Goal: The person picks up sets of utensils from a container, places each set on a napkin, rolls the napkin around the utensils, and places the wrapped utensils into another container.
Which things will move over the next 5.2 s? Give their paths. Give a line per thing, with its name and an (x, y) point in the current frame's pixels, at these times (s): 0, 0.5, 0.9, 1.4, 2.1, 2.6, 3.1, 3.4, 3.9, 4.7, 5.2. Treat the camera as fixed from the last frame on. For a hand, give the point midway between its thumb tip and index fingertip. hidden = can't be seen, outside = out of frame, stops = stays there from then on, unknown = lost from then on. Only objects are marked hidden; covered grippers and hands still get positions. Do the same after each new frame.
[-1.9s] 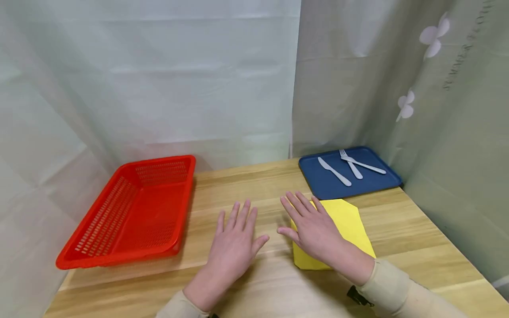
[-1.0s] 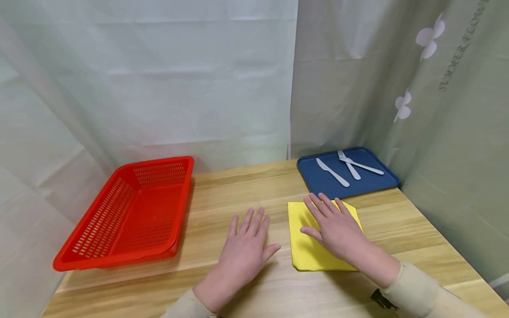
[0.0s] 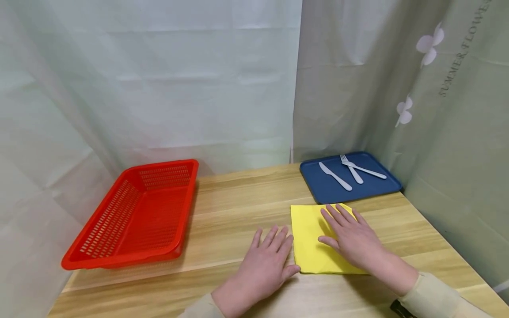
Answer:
yellow napkin: (328, 238) (328, 238) (328, 238) (329, 237) (326, 241) (318, 243) (307, 243) (298, 241) (288, 238) (281, 235) (274, 231)
left hand: (288, 253) (298, 262) (306, 272) (306, 279) (295, 273) (282, 268) (268, 263) (261, 258) (250, 249) (264, 251) (256, 248)
right hand: (312, 225) (316, 228) (319, 230) (320, 234) (319, 239) (315, 244) (308, 246) (304, 247) (295, 243) (290, 241) (284, 238)

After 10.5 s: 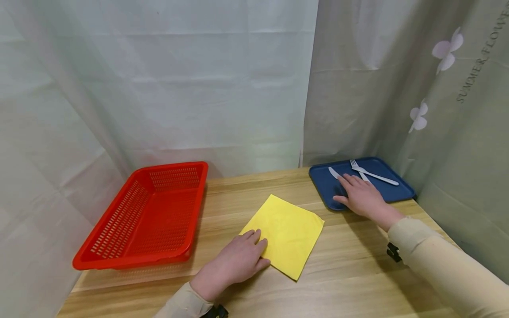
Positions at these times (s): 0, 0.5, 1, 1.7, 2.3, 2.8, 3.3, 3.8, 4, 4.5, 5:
white plastic knife: (345, 182) (345, 182) (345, 182) (345, 181) (345, 182) (345, 182) (343, 181) (338, 180) (336, 180) (328, 181) (316, 183)

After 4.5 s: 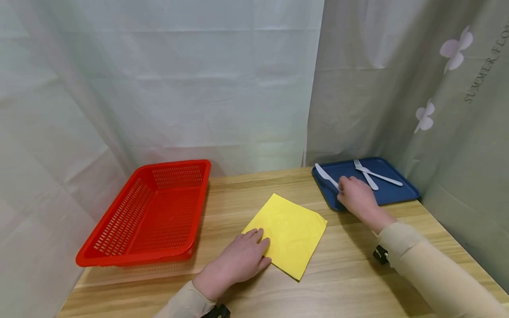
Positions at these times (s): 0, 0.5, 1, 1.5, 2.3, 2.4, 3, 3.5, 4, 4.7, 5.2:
white plastic knife: (332, 181) (320, 183) (309, 187) (301, 193) (288, 207) (286, 209) (283, 217) (281, 218) stops
right hand: (334, 193) (322, 196) (313, 200) (306, 206) (294, 219) (293, 220) (287, 228) (284, 230) (279, 230) (276, 230) (277, 237)

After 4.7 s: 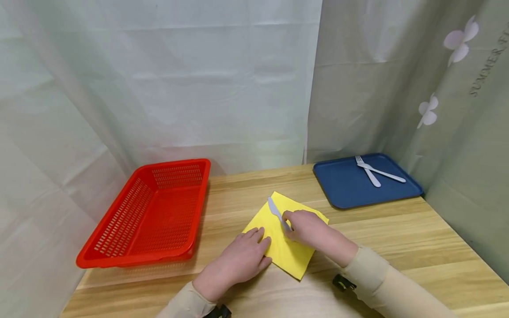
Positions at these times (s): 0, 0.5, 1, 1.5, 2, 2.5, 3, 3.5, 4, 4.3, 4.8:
right hand: (277, 229) (278, 236) (274, 236) (271, 237) (270, 237) (270, 237) (273, 233) (281, 222) (291, 214) (296, 210) (304, 202)

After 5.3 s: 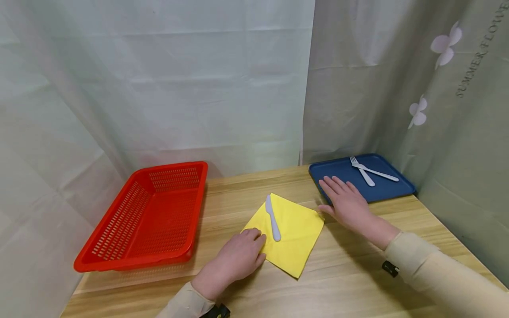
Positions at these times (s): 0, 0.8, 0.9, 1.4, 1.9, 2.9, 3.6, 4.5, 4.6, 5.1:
right hand: (312, 195) (329, 185) unknown

